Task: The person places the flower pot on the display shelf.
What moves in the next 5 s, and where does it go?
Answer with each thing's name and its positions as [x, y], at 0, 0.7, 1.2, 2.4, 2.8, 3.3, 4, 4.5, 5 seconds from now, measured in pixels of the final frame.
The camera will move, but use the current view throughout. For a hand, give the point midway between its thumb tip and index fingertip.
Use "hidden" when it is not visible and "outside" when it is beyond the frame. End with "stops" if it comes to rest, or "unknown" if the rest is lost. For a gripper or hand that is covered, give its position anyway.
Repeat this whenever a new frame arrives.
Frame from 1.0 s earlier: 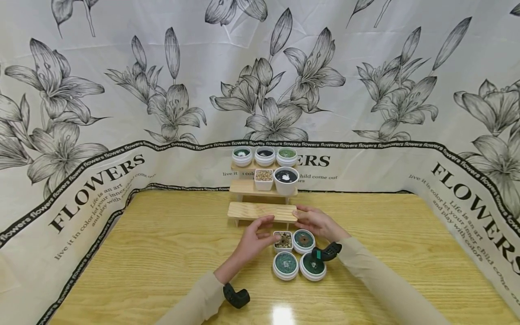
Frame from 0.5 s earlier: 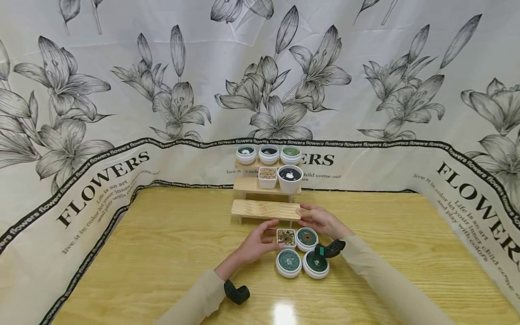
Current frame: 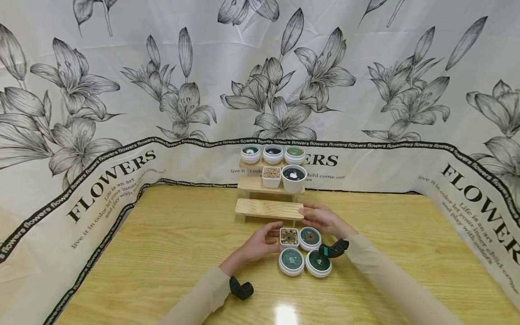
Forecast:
square white pot with brown pebbles: [289, 237] [288, 238] [288, 238] [283, 234] [274, 231] [263, 223] [253, 207] [250, 195] [248, 183]
left hand: [291, 234] [292, 235] [293, 236] [289, 232] [281, 230] [269, 222] [259, 206] [256, 194] [254, 182]

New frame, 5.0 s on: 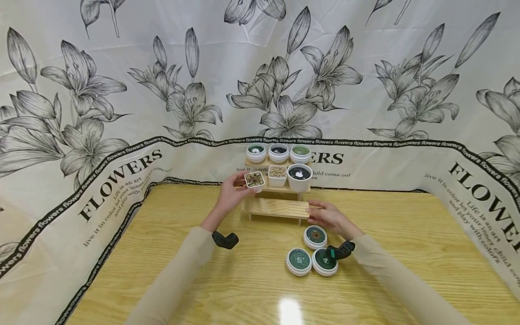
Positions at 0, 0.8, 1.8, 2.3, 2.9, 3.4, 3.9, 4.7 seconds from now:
left hand: [261, 180] [260, 175] [260, 173] [260, 178] [260, 192] [274, 211] [287, 224] [305, 249]

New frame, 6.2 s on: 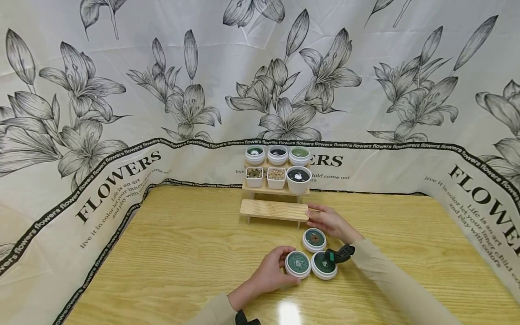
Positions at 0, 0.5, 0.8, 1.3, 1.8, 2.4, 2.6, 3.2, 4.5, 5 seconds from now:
round white pot with teal top: [297, 265] [297, 264] [297, 264] [295, 260] [294, 253] [290, 233] [293, 230] [294, 218] [293, 207] [293, 207]
left hand: [306, 262] [306, 263] [305, 263] [304, 259] [303, 252] [299, 232] [301, 229] [302, 218] [301, 206] [297, 207]

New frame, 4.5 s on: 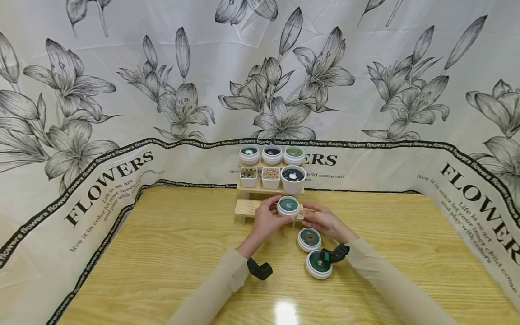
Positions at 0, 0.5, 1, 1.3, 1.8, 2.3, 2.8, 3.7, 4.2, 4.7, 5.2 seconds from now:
round white pot with dark green top: [319, 265] [319, 265] [319, 265] [319, 265] [319, 265] [319, 265] [319, 265] [319, 264] [321, 266] [322, 269] [318, 277]
left hand: [296, 206] [292, 207] [294, 206] [295, 205] [294, 206] [293, 214] [303, 239] [323, 260] [326, 264] [331, 267] [326, 275]

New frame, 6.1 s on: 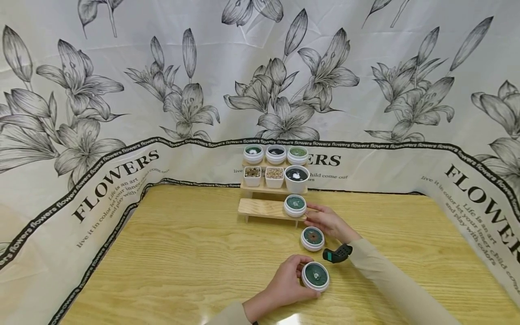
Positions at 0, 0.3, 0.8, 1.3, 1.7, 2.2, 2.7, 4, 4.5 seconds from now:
round white pot with dark green top: [315, 276] [313, 274] [306, 270] [297, 262] [293, 252] [284, 236] [278, 223] [273, 206] [272, 205]
left hand: [324, 276] [323, 273] [316, 269] [307, 261] [302, 251] [294, 236] [287, 222] [282, 206] [279, 206]

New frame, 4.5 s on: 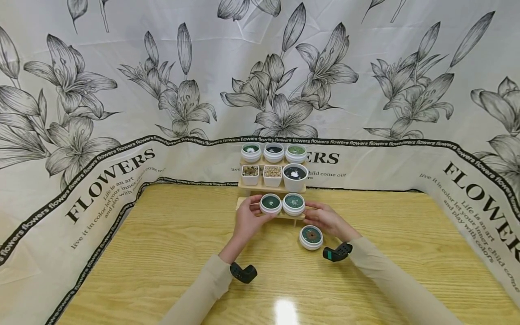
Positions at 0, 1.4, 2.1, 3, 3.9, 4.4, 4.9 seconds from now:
left hand: [277, 205] [274, 204] [281, 216] [306, 234] [317, 235] stops

